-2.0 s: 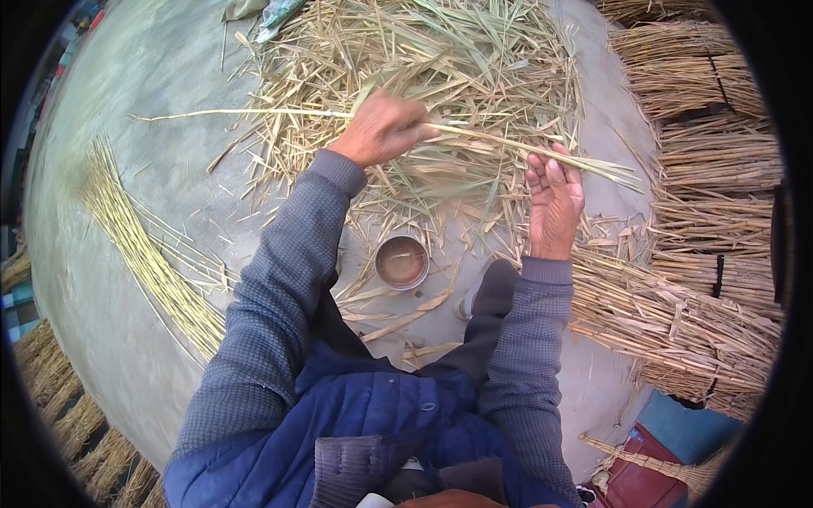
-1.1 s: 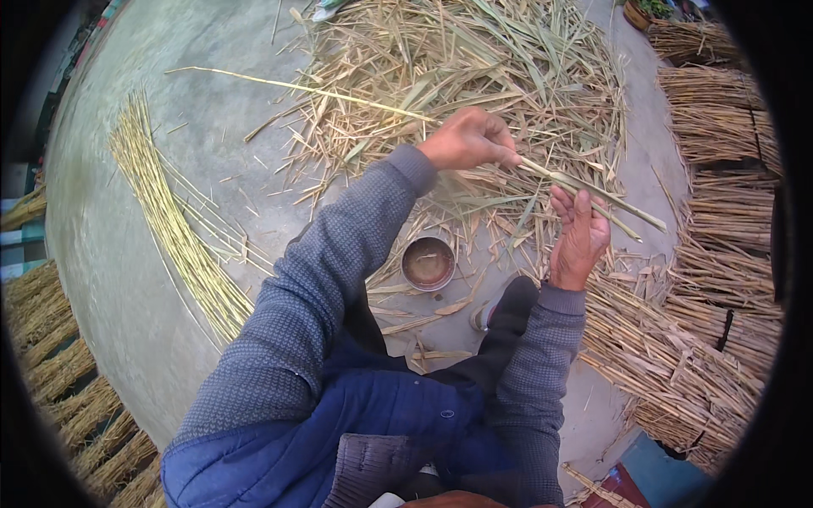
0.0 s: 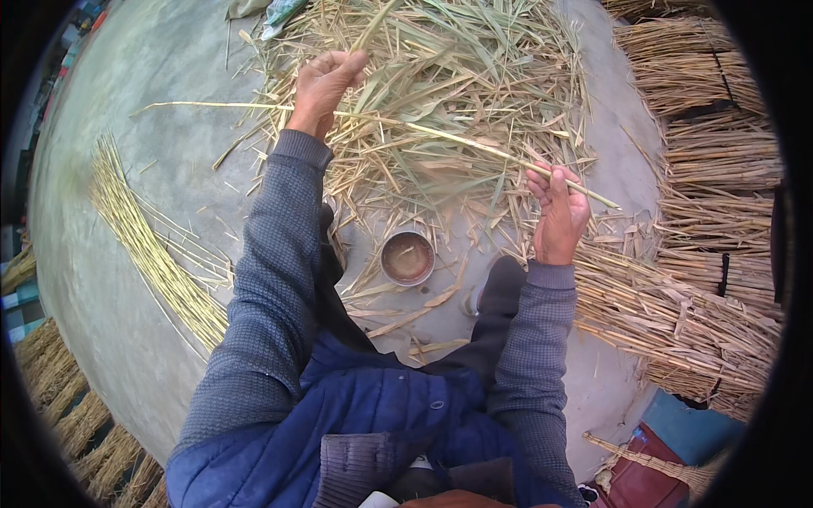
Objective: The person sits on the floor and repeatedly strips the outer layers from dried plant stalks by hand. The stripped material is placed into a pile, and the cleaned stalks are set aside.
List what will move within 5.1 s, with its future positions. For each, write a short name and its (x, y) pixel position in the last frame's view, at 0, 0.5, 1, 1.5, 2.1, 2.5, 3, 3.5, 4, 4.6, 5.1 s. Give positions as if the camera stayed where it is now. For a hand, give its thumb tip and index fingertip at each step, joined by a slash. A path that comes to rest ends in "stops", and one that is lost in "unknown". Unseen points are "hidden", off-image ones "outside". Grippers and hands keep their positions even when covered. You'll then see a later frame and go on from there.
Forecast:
dried plant stalk: (400, 123) (381, 121) (370, 121) (365, 124) (360, 122) (360, 126) (366, 137) (356, 138) (354, 124) (343, 137) (320, 150)
left hand: (366, 62)/(360, 65) (471, 151)/(464, 138) (436, 140)/(427, 137) (477, 144)/(471, 134) (468, 145)/(459, 136) (473, 149)/(464, 143) (471, 152)/(458, 153) (459, 153)/(444, 156) (453, 139)/(438, 139) (491, 170)/(483, 160) (445, 111)/(430, 94)
right hand: (559, 171)/(550, 165) (544, 156)/(531, 153) (546, 166)/(542, 153) (537, 157)/(532, 153) (542, 157)/(538, 150) (519, 157)/(512, 150) (519, 163)/(511, 150) (502, 158)/(494, 151) (519, 165)/(527, 158) (534, 159)/(520, 151) (519, 158)/(507, 157)

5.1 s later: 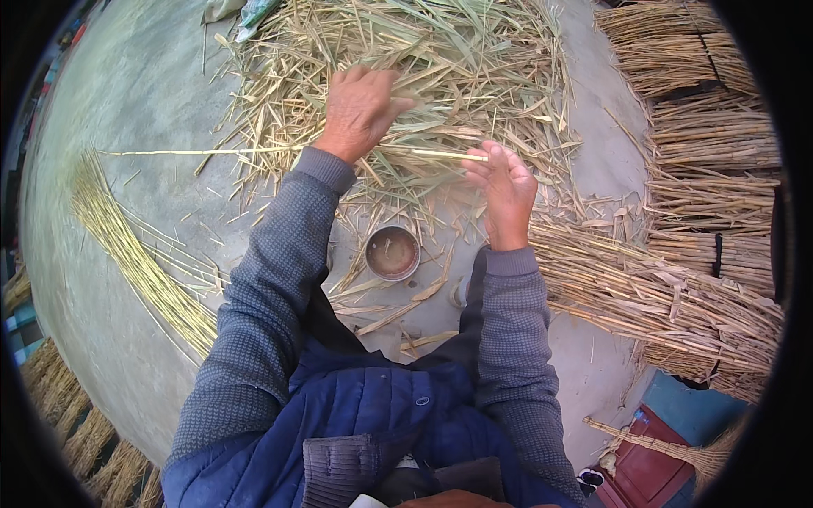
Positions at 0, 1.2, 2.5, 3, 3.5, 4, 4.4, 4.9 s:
dried plant stalk: hidden hidden hidden (660, 280) (648, 227) (615, 211) (586, 185) (585, 184)
left hand: (417, 102)/(401, 85) (190, 347)/(188, 348) (226, 324)/(227, 321) (223, 318)/(226, 313) (258, 197)/(255, 185) (440, 170)/(440, 174) (432, 159)/(427, 153) (437, 166)/(438, 151)
right hand: (497, 145)/(485, 144) (478, 159)/(478, 150) (624, 262)/(632, 268) (641, 261)/(638, 256) (654, 226)/(645, 214) (628, 209)/(619, 189) (605, 188)/(600, 173) (572, 178)/(569, 167)

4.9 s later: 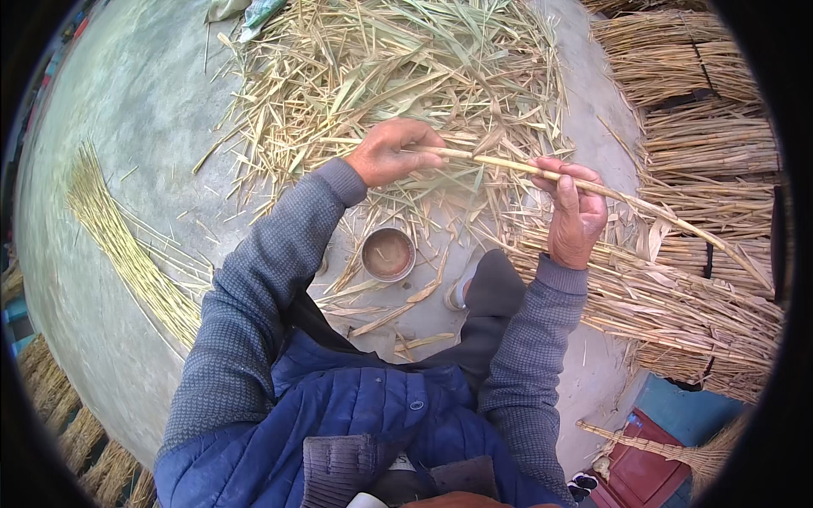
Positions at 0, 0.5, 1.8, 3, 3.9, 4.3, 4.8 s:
dried plant stalk: (578, 183) (555, 173) (533, 154) (554, 154) (510, 145) (498, 147) (501, 151)
left hand: (437, 165)/(438, 152) (344, 96)/(330, 88) (374, 129)/(370, 109) (370, 127)/(362, 122) (412, 142)/(413, 126) (382, 116)/(379, 114) (311, 90)/(299, 77)
right hand: (565, 176)/(562, 166) (568, 172)/(561, 163) (557, 156)/(553, 150) (533, 154)/(536, 141) (494, 140)/(484, 138) (501, 138)/(486, 140) (503, 145)/(488, 148)

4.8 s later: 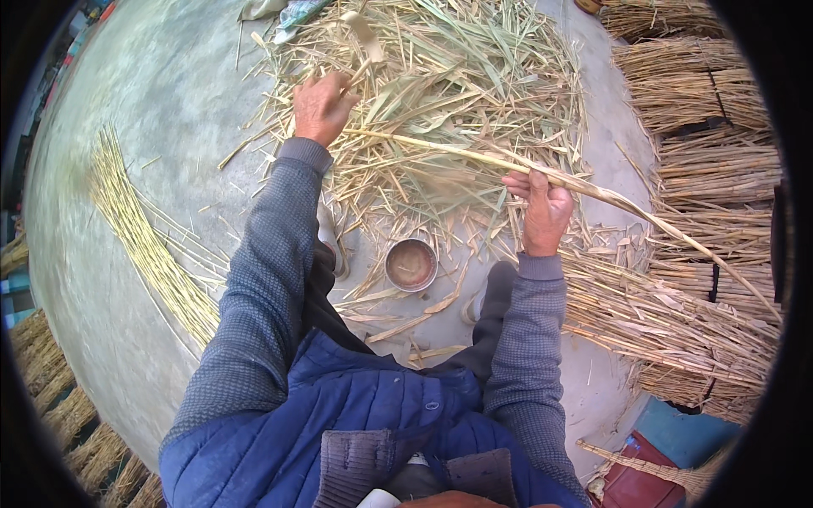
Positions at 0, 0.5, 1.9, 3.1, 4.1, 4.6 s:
dried plant stalk: (533, 174) (560, 170) (506, 158) (507, 151) (503, 157) (512, 164)
left hand: (357, 99)/(345, 85) (400, 149)/(392, 139) (417, 150)/(417, 143) (385, 130)/(383, 130) (452, 164)/(453, 145) (449, 132)/(443, 128)
right hand: (537, 169)/(522, 170) (553, 161)/(546, 161) (541, 157)/(529, 160) (552, 159)/(546, 156) (512, 156)/(507, 152) (496, 158)/(493, 154)

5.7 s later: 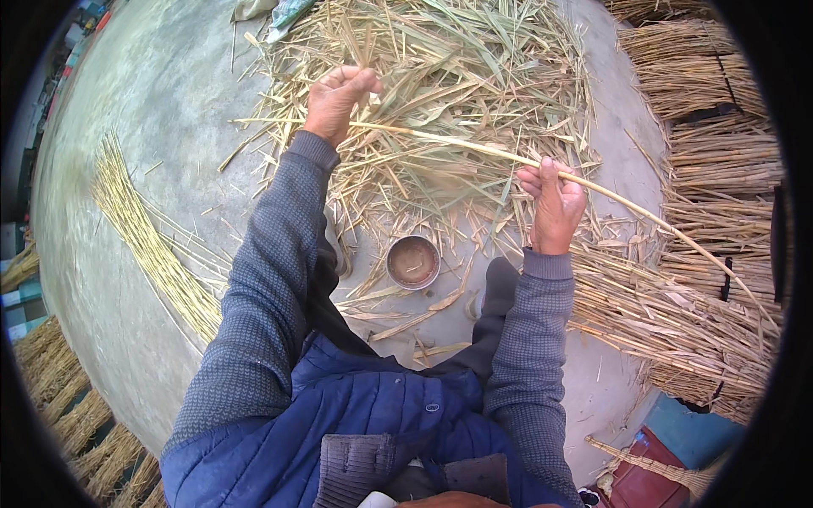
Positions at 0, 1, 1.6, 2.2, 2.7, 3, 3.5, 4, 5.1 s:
dried plant stalk: (527, 161) (509, 155) (513, 159) (511, 164) (495, 152) (494, 145) (496, 154) (493, 148) (484, 141)
left hand: (370, 72)/(368, 77) (466, 164)/(463, 146) (447, 156)/(443, 138) (383, 72)/(378, 77) (466, 154)/(460, 142) (399, 132)/(390, 126) (480, 146)/(474, 130) (449, 148)/(444, 140) (414, 138)/(406, 131)
right hand: (549, 159)/(543, 157) (526, 157)/(520, 149) (543, 162)/(536, 158) (559, 166)/(551, 165) (519, 150)/(512, 151) (571, 160)/(561, 158) (538, 156)/(527, 159) (555, 155)/(543, 157) (560, 154)/(556, 150)

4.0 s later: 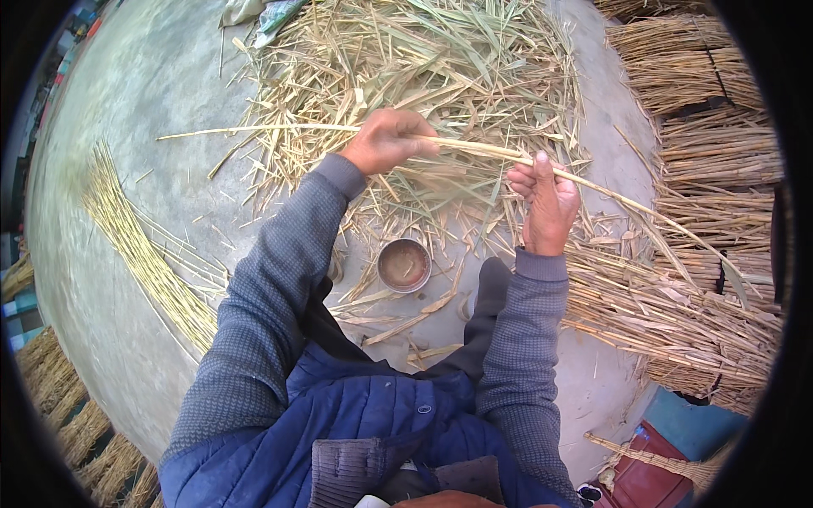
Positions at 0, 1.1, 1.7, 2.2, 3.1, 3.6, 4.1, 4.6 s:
dried plant stalk: (480, 149) (471, 142) (469, 140) (464, 146) (452, 137) (455, 143) stops
left hand: (435, 150)/(430, 142) (400, 141)/(392, 135) (425, 143)/(413, 134) (450, 137)/(443, 130) (410, 138)/(401, 126) (428, 149)/(423, 128) (458, 152)/(454, 141) (336, 53)/(334, 54)

